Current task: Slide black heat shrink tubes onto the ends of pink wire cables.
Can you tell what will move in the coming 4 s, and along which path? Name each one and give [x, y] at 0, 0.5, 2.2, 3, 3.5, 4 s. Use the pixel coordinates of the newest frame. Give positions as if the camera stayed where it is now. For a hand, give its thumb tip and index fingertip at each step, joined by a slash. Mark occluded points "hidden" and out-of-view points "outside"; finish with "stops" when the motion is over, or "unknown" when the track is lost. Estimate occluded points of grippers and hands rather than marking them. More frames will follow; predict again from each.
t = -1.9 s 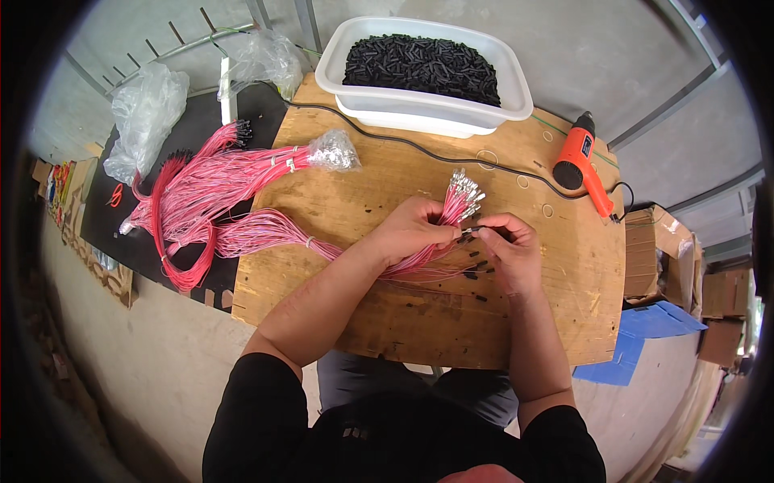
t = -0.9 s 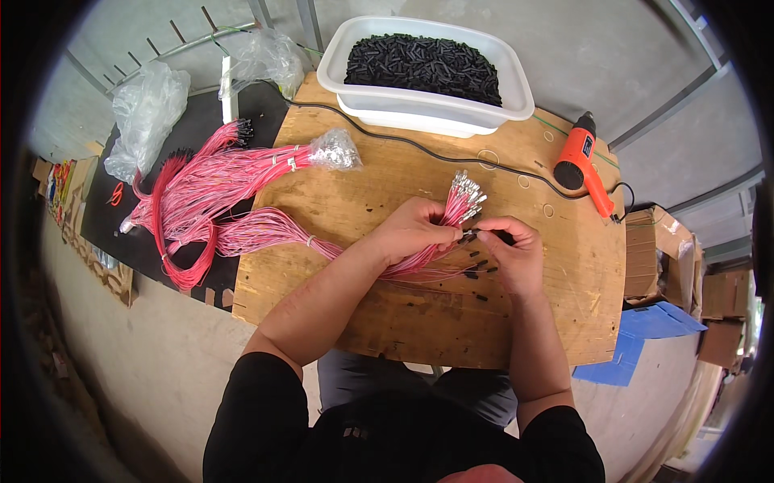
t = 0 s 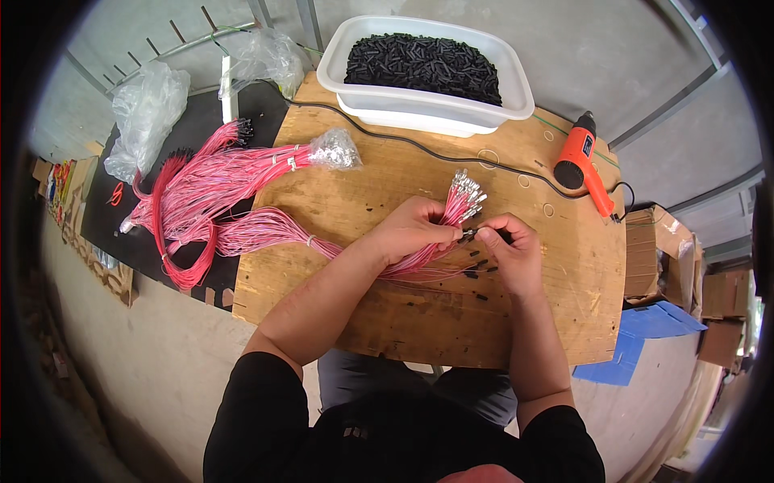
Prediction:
handful of black heat shrink tubes: [504, 235] hidden [498, 255] [499, 259] hidden hidden

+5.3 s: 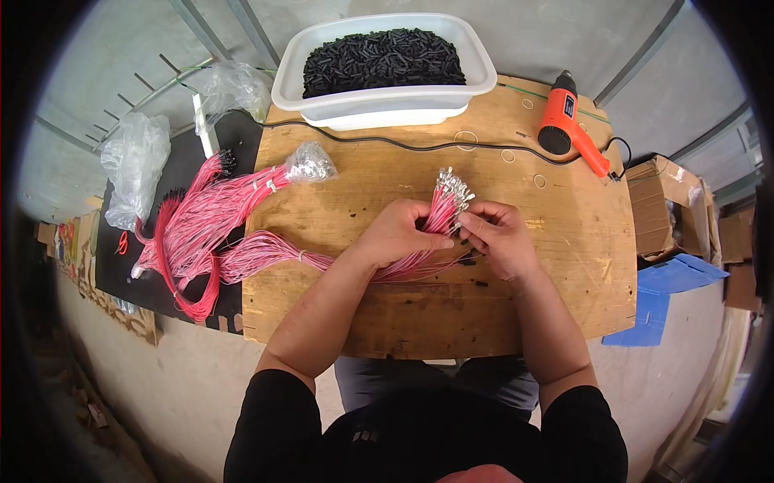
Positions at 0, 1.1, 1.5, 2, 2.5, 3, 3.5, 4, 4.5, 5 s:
bundle of pink wires with bare metal terminals: [443, 214] [438, 205] [438, 204] [437, 204] [427, 203] [430, 205] [436, 207] stops
black heat shrink tube: hidden hidden hidden [465, 206] [462, 212] [459, 213] [461, 218] stops
left hand: [449, 245]/[450, 230] [446, 224]/[446, 223] [449, 224]/[449, 223] [445, 224]/[445, 223] [438, 219]/[437, 221] [440, 219]/[438, 220] [443, 226]/[440, 221] [445, 228]/[441, 224] stops
right hand: [463, 216]/[462, 221] [497, 193]/[482, 188] [496, 192]/[487, 194] [478, 206]/[467, 199] [468, 216]/[467, 206] [465, 216]/[464, 208] [468, 218]/[467, 209] [467, 222]/[464, 213] [469, 221]/[468, 211] [476, 209]/[468, 214]

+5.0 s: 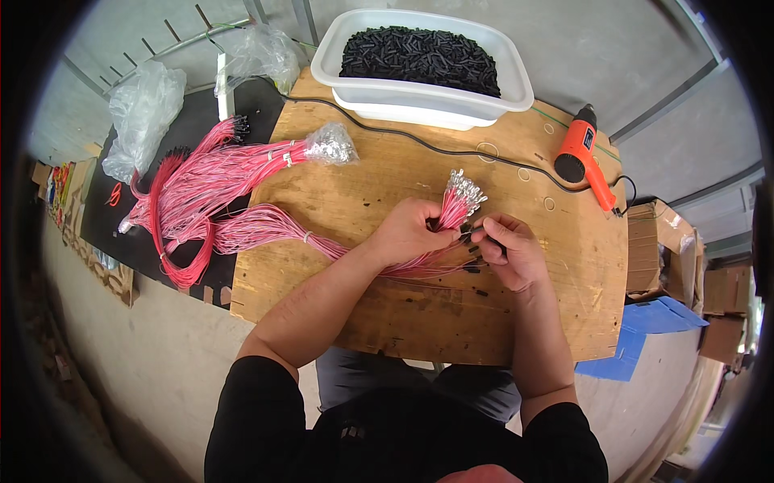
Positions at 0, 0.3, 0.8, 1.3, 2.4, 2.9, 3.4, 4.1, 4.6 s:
right hand: [489, 220]/[480, 223] [485, 223]/[477, 226] [487, 221]/[482, 222] [474, 230]/[472, 225] [502, 213]/[488, 206] [486, 220]/[483, 216] [477, 227]/[477, 218] stops

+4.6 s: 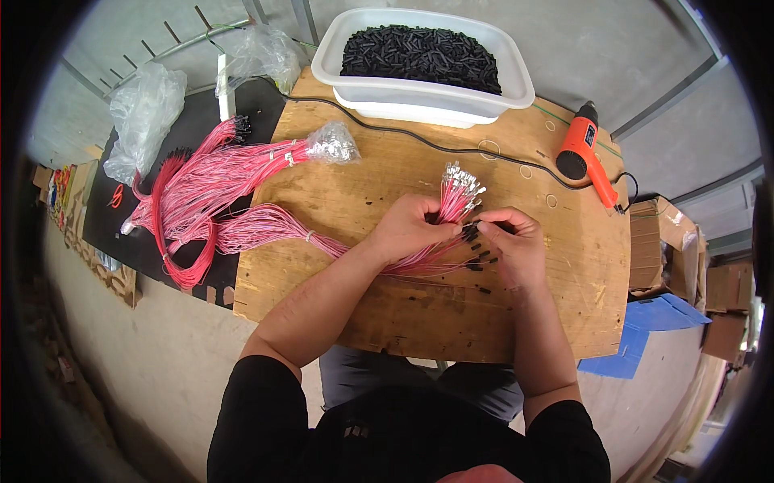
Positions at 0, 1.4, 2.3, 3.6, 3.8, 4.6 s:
right hand: [481, 227]/[483, 216] [494, 215]/[490, 213] [477, 224]/[478, 226] [514, 208]/[499, 199] [511, 207]/[501, 198] [521, 204]/[512, 195]

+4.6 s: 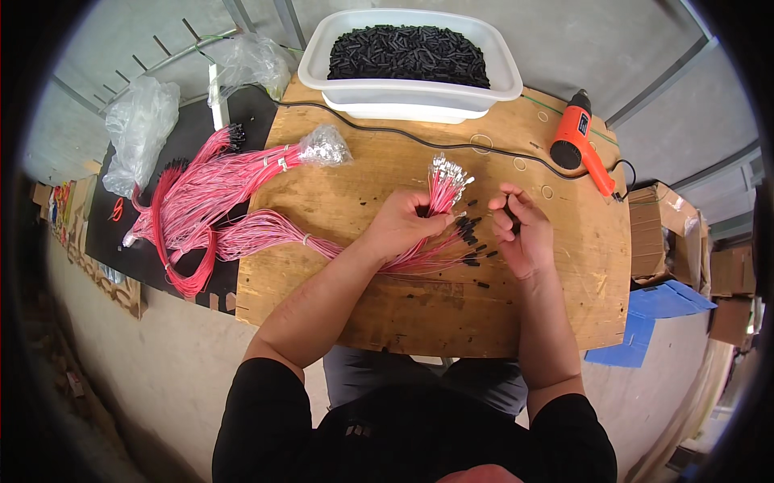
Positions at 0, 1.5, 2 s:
black heat shrink tube: [505, 197] [471, 214] [472, 215]
right hand: [516, 197]/[506, 188] [478, 218]/[476, 206] [478, 216]/[474, 206]

